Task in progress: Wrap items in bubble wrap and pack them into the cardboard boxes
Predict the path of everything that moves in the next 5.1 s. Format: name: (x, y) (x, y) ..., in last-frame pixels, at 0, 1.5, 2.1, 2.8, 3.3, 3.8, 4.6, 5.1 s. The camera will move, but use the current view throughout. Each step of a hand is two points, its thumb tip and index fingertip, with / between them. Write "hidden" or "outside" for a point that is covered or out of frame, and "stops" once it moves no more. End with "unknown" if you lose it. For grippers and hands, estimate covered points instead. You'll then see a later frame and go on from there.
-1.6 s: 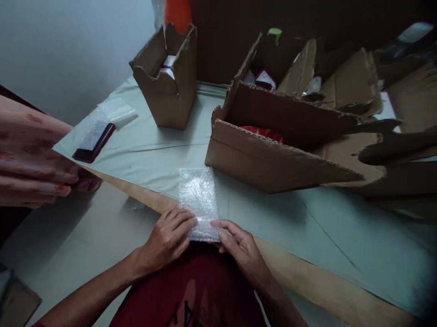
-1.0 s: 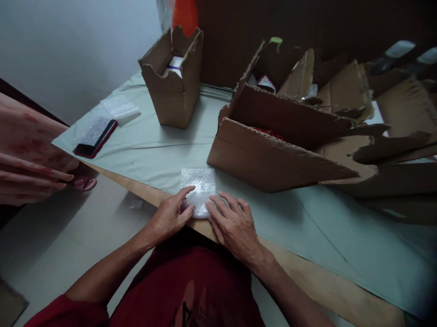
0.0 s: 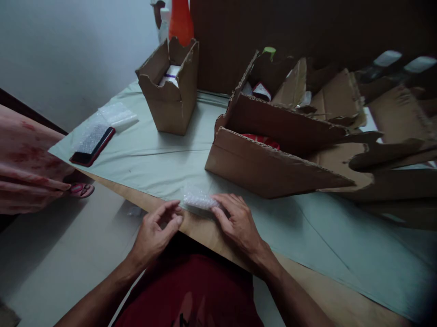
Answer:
small bubble wrap piece: (201, 201) (307, 150) (310, 154) (314, 159) (314, 159) (312, 187) (211, 127) (200, 109)
cardboard box with red packets: (277, 153) (277, 153) (277, 153) (277, 153) (277, 153) (261, 180) (186, 155) (187, 132)
left hand: (181, 213)/(180, 201) (222, 212)/(234, 205) (220, 209)/(230, 202) unknown
right hand: (214, 206)/(206, 199) (309, 143)/(325, 151) (289, 149)/(290, 150) outside/(428, 234) (325, 210)/(338, 186) (290, 225)/(304, 203) (216, 153)/(226, 126) (212, 145)/(215, 126)

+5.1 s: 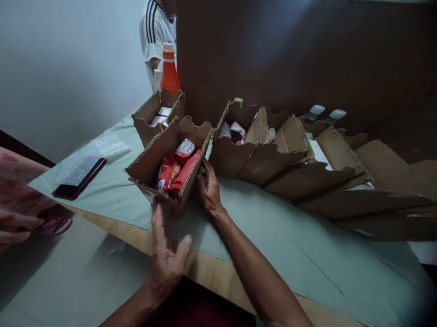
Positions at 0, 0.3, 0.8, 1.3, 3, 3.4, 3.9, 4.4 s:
small bubble wrap piece: (185, 149) (193, 134) (198, 118) stops
cardboard box with red packets: (174, 167) (188, 150) (197, 131) stops
cardboard box with white and purple packs: (157, 116) (157, 116) (157, 116) (149, 143) (201, 190) (265, 187) stops
long bubble wrap sheet: (111, 146) (111, 146) (111, 146) (111, 146) (111, 146) (111, 146) (114, 148) (188, 210)
left hand: (190, 234)/(158, 203) (208, 198)/(184, 171) (179, 161)/(163, 132) (147, 158)/(141, 160) (169, 206)/(166, 189) (207, 195)/(203, 176) (125, 154)/(121, 149) (192, 238)/(197, 231)
right hand: (198, 175)/(199, 158) (207, 179)/(204, 169) (208, 178)/(204, 173) (208, 178)/(202, 174) (224, 230)/(233, 204) (271, 221)/(279, 207) (261, 226)/(265, 216) (275, 230)/(283, 217)

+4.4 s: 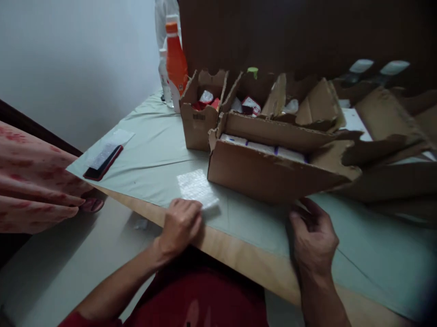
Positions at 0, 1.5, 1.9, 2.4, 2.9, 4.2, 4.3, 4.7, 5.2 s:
cardboard box with white and purple packs: (270, 163) (270, 163) (264, 160) (262, 156) stops
long bubble wrap sheet: (197, 191) (245, 231) (245, 231) (247, 232) (245, 232) (252, 232) (248, 230) (245, 227) (250, 233)
left hand: (201, 215)/(206, 209) (205, 198)/(198, 174) (217, 180)/(215, 164) (217, 208)/(224, 196) (217, 221)/(223, 220) (216, 213)/(223, 212) (215, 213)/(222, 212) (211, 208)/(211, 198) (213, 215)/(210, 189)
right hand: (291, 211)/(302, 198) (312, 235)/(313, 222) (284, 192)/(284, 188) (282, 217)/(275, 204) (298, 277)/(290, 254) (238, 239)/(234, 225) (274, 245)/(267, 229) (286, 232)/(287, 223) (288, 242)/(290, 217)

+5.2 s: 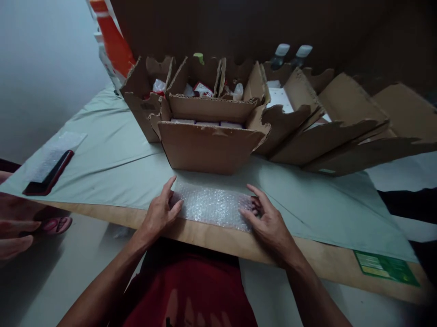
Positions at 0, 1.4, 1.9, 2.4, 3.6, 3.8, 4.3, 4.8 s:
cardboard box with white and purple packs: (207, 136) (207, 136) (207, 136) (207, 136) (202, 162) (209, 165) (121, 178) (100, 115)
long bubble wrap sheet: (211, 207) (212, 122) (213, 117) (213, 117) (201, 154) (207, 158) (127, 172) (102, 112)
left hand: (179, 199)/(174, 176) (178, 129)/(174, 131) unknown
right hand: (243, 207)/(244, 186) (252, 124)/(246, 131) (260, 111)/(257, 119) unknown

